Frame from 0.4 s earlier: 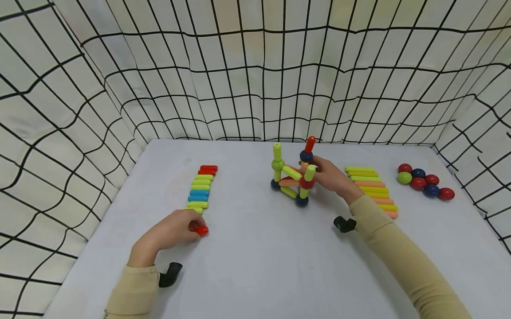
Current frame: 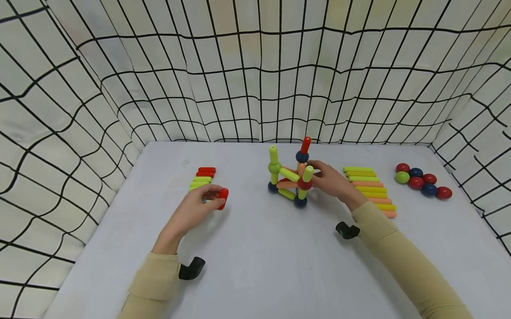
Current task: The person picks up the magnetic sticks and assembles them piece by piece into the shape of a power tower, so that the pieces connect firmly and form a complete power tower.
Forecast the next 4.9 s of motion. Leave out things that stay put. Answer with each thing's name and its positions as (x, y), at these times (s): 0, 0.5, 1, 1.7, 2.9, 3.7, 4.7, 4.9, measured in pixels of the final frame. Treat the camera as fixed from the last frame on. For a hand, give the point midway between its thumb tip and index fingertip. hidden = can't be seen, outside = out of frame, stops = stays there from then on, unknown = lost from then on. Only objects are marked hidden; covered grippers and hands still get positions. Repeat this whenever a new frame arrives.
short red magnetic stick: (223, 198) (240, 181) (254, 173) (277, 167) (280, 170) (287, 165) (295, 174) (297, 175)
left hand: (214, 196) (230, 176) (244, 168) (263, 164) (261, 169) (260, 173) (257, 185) (261, 177)
right hand: (295, 170) (289, 187) (288, 180) (287, 180) (287, 181) (284, 192) (289, 194) (291, 186)

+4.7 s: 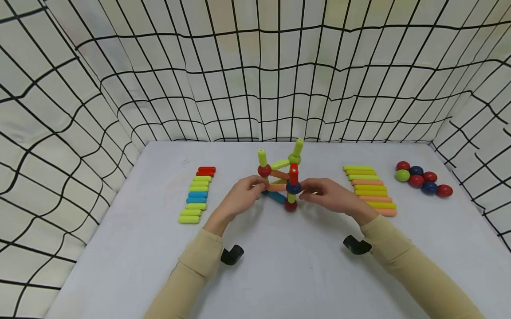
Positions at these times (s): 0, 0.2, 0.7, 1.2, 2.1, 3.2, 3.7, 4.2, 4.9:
short lime magnetic stick: (189, 220) (189, 220) (189, 220) (189, 220) (198, 219) (275, 174) (277, 173) (278, 173) (278, 166)
left hand: (257, 184) (260, 176) (257, 177) (194, 212) (192, 218) (264, 172) (265, 170) (266, 173) (275, 182)
right hand: (289, 193) (291, 185) (292, 170) (291, 171) (291, 170) (291, 170) (291, 170) (291, 170) (295, 173)

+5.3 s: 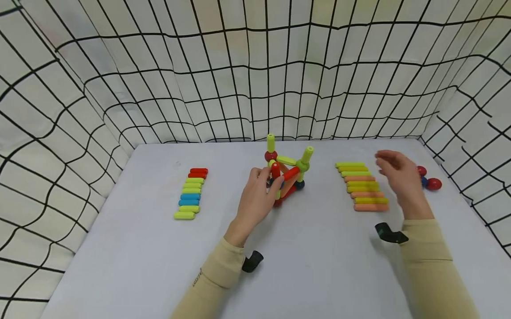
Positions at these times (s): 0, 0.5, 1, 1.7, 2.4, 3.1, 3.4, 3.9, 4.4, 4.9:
short lime magnetic stick: (271, 165) (272, 163) (272, 164) (271, 165) (272, 165) (273, 168) (274, 171) (280, 179) stops
red magnetic ball: (434, 184) (432, 171) (430, 157) (270, 130) (267, 130) (269, 131) (268, 134) (266, 145) (266, 146) (270, 146)
dark blue magnetic ball: (423, 182) (423, 182) (423, 182) (423, 182) (423, 182) (423, 182) (423, 182) (419, 181) (388, 166) (345, 146)
left hand: (269, 176) (268, 175) (269, 176) (269, 180) (270, 182) (257, 153) (260, 156) (259, 165) (258, 161) (260, 161)

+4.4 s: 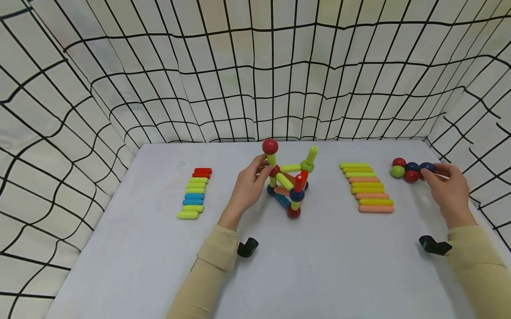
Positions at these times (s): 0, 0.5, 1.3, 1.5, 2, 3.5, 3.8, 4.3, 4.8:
short lime magnetic stick: (284, 181) (285, 181) (286, 182) (284, 182) (284, 187) (289, 190) (294, 189) stops
red magnetic ball: (270, 146) (274, 146) (274, 146) (272, 148) (270, 154) (272, 161) (277, 160) stops
dark blue magnetic ball: (394, 168) (350, 146) (313, 141) (312, 140) (306, 141) (304, 142) (305, 139) stops
red magnetic ball: (411, 176) (411, 176) (411, 176) (411, 176) hidden (356, 154) (325, 167) (322, 168) (321, 168)
left hand: (262, 161) (264, 161) (268, 169) (268, 172) (269, 179) (270, 183) (275, 183) stops

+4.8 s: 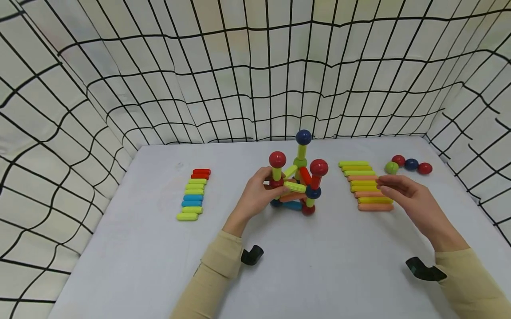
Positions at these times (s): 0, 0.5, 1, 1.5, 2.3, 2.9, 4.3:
short red magnetic stick: (305, 175) (305, 176) (305, 175) (305, 176) (305, 175) (304, 176) (291, 166)
short lime magnetic stick: (295, 187) (295, 187) (294, 187) (294, 187) (295, 187) (294, 187) (307, 172)
red magnetic ball: (277, 159) (277, 160) (277, 159) (277, 160) (277, 160) (277, 160) (318, 163)
dark blue magnetic ball: (303, 137) (304, 137) (303, 137) (303, 137) (303, 137) (306, 138) (277, 150)
red magnetic ball: (319, 167) (319, 168) (318, 167) (319, 168) (319, 167) (319, 167) (309, 135)
long peach magnetic stick: (375, 207) (375, 207) (374, 216) (350, 180) (308, 154) (306, 165) (294, 156)
left hand: (276, 182) (276, 182) (274, 181) (272, 181) (273, 181) (272, 181) (288, 190)
right hand: (367, 184) (369, 199) (357, 213) (335, 175) (304, 160) (303, 165) (307, 160)

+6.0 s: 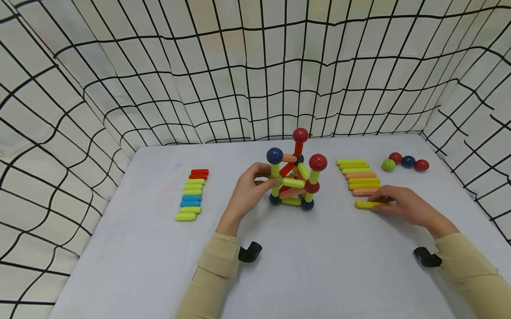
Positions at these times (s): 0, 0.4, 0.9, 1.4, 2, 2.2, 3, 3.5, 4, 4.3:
short red magnetic stick: (287, 168) (287, 169) (286, 169) (286, 169) (286, 168) (286, 168) (281, 167) (281, 167) (287, 179) (287, 182)
red magnetic ball: (318, 162) (318, 163) (318, 162) (318, 163) (318, 162) (318, 163) (312, 133) (311, 133) (306, 135) (301, 136)
dark blue magnetic ball: (275, 156) (275, 156) (274, 156) (274, 156) (274, 155) (275, 155) (292, 159) (292, 158) (308, 166) (308, 166)
red magnetic ball: (300, 136) (300, 135) (299, 135) (299, 135) (299, 135) (299, 135) (274, 133) (274, 133) (273, 148) (270, 153)
long peach magnetic stick: (289, 158) (289, 158) (289, 158) (289, 158) (289, 158) (289, 158) (279, 158) (279, 157) (288, 169) (288, 172)
long yellow magnetic stick: (370, 205) (347, 178) (310, 153) (305, 155) (303, 159) (302, 159) (291, 145) (290, 146) (288, 154) (285, 157)
left hand: (266, 175) (266, 175) (265, 175) (266, 175) (265, 175) (265, 176) (273, 180) (262, 153) (262, 165) (260, 170)
right hand: (360, 204) (336, 175) (304, 156) (301, 160) (298, 162) (304, 171) (304, 160) (342, 173) (357, 196) (354, 199)

